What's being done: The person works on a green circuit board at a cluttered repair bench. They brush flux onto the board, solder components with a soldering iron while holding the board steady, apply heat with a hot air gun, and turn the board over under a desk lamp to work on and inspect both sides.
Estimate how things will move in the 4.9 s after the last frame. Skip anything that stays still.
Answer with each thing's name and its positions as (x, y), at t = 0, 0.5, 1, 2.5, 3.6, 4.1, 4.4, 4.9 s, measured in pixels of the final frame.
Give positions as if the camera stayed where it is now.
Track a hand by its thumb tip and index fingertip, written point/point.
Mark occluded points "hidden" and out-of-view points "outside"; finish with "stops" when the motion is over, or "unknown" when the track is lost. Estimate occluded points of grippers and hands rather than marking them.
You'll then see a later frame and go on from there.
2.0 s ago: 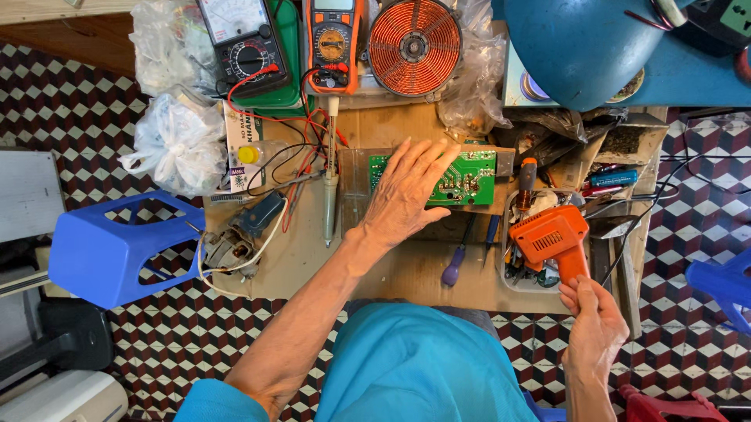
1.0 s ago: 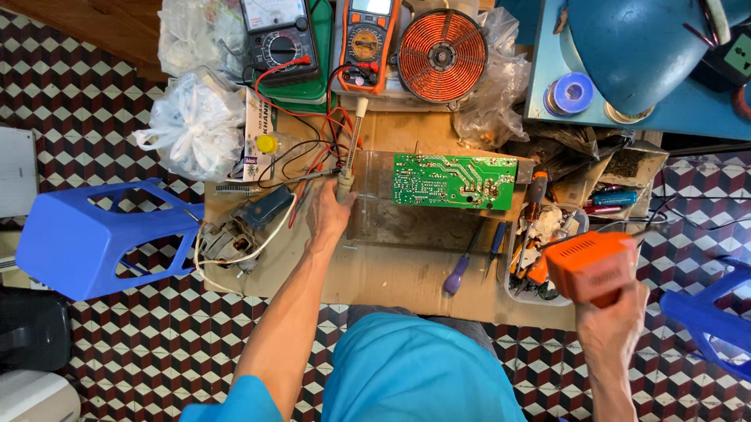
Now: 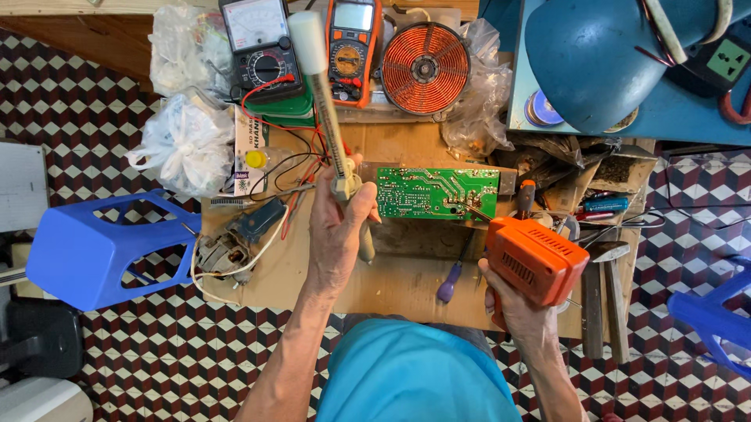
beige desoldering pump with white cap: (346, 184) (339, 174) (423, 205) (439, 197) stops
left hand: (366, 187)/(360, 157) (365, 174)/(348, 143) (436, 212)/(419, 184) (452, 215)/(436, 175) stops

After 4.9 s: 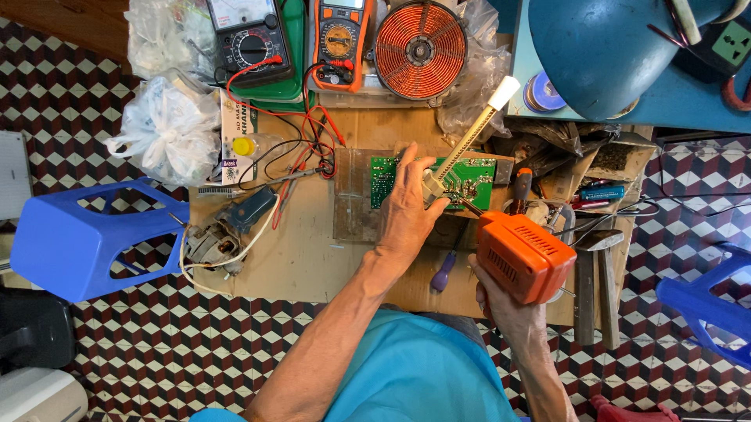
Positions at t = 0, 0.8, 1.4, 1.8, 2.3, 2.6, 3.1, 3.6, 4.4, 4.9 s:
right hand: (474, 262)/(481, 258) (472, 266)/(479, 269) (469, 267)/(486, 243) (468, 269)/(478, 263) (469, 266)/(484, 248) (468, 267)/(489, 240) (474, 273)/(487, 244) (473, 265)/(481, 268) (471, 266)/(478, 268) (472, 261)/(479, 259)

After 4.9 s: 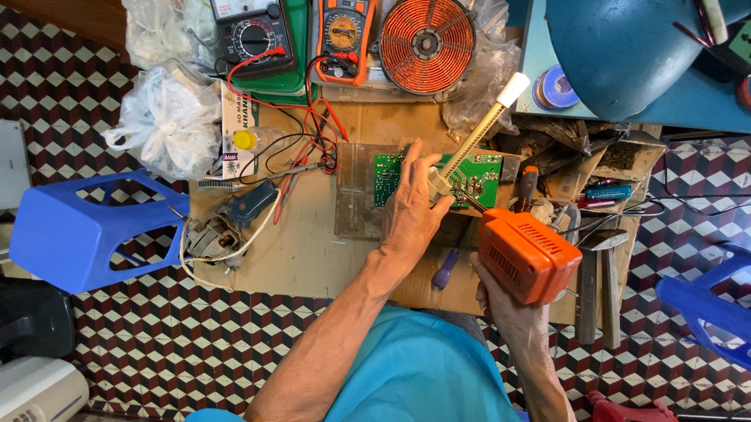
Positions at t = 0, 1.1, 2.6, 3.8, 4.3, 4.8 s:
green circuit board: (441, 179) (441, 179) (441, 179) (440, 182) (508, 155) (509, 139)
orange soldering gun: (528, 254) (526, 257) (532, 263) (547, 250) (574, 238) (574, 238)
beige desoldering pump with white cap: (440, 179) (437, 179) (328, 168) (310, 195) stops
left hand: (450, 199)/(436, 157) (451, 200)/(436, 157) (350, 154)/(347, 147) (436, 213)/(442, 148) (525, 184)/(499, 95) (528, 166)/(502, 78)
right hand: (475, 260)/(482, 258) (474, 261)/(482, 257) (481, 269)/(483, 269) (544, 271)/(587, 248) (542, 168)/(523, 147) (552, 153)/(531, 128)

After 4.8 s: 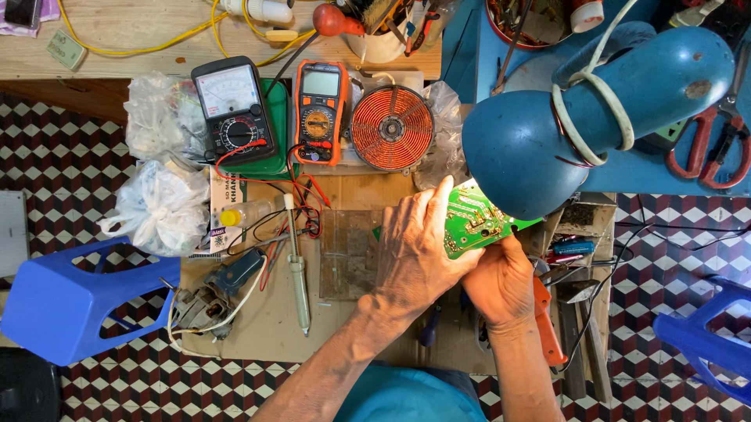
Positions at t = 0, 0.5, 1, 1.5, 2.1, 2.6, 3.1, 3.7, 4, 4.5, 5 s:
green circuit board: (465, 220) (463, 219) (458, 222) (453, 225) (453, 228) (457, 231) (458, 233) (468, 243) (467, 243) (458, 246) (458, 250)
left hand: (480, 248)/(447, 177) (478, 248)/(456, 174) (475, 252)/(453, 179) (473, 253)/(454, 183) (474, 254)/(455, 185) (474, 263)/(449, 187) (477, 270)/(448, 189) (477, 283)/(466, 201) (477, 283)/(468, 204) (476, 285)/(447, 206) (477, 288)/(455, 211)
right hand: (505, 230)/(486, 206) (504, 231)/(486, 210) (495, 234)/(482, 211) (489, 233)/(476, 212) (491, 235)/(477, 214) (498, 242)/(481, 219) (499, 243)/(482, 223) (499, 256)/(484, 235) stops

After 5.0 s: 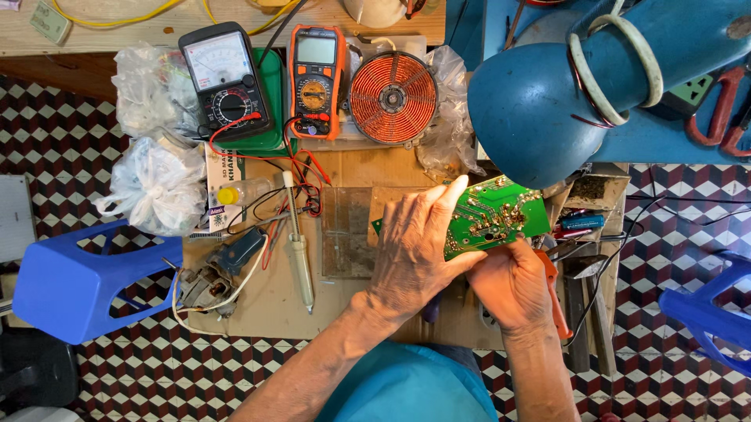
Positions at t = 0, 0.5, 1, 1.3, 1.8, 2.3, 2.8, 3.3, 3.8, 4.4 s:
green circuit board: (464, 220) (466, 224) (462, 222) (463, 221) (459, 220) (460, 223) (457, 226) (458, 252) (461, 260) (450, 263)
orange soldering gun: (548, 275) (548, 275) (548, 275) (548, 275) (548, 275) (548, 275) (548, 275) (548, 275) (548, 275) (521, 281)
left hand: (482, 259)/(460, 177) (488, 264)/(452, 185) (489, 259)/(443, 181) (487, 255)/(445, 176) (480, 254)/(443, 181) (481, 256)/(449, 186) (492, 262)/(441, 191) (469, 241)/(467, 224) (468, 248)/(467, 235) (458, 238)/(463, 229)
right hand: (507, 230)/(495, 208) (512, 233)/(496, 211) (513, 234)/(496, 210) (524, 237)/(505, 204) (495, 229)/(492, 208) (495, 229)/(493, 210) (500, 227)/(488, 216) (496, 238)/(480, 222) (491, 246)/(483, 237) (526, 310)/(559, 279)

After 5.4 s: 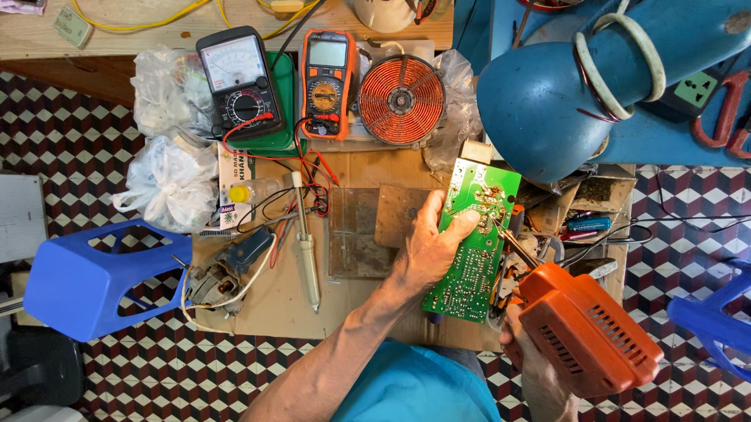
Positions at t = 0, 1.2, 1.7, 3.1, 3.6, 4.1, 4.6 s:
green circuit board: (471, 240) (468, 243) (469, 243) (481, 272) (452, 245) (456, 248) (457, 251)
orange soldering gun: (583, 329) (575, 324) (573, 320) (579, 316) (581, 340) (565, 333) (559, 325)
left hand: (472, 215)/(467, 206) (471, 218)/(467, 210) (473, 223)/(468, 211) (468, 228)/(464, 244) (451, 221)/(453, 218) (460, 225)/(458, 219) (461, 226)/(461, 219)
right hand: (523, 314)/(541, 287) (513, 312)/(527, 290) (505, 308)/(513, 298) (519, 313)/(542, 291) (523, 319)/(549, 298) (509, 320)/(533, 299) (499, 315)/(516, 301)

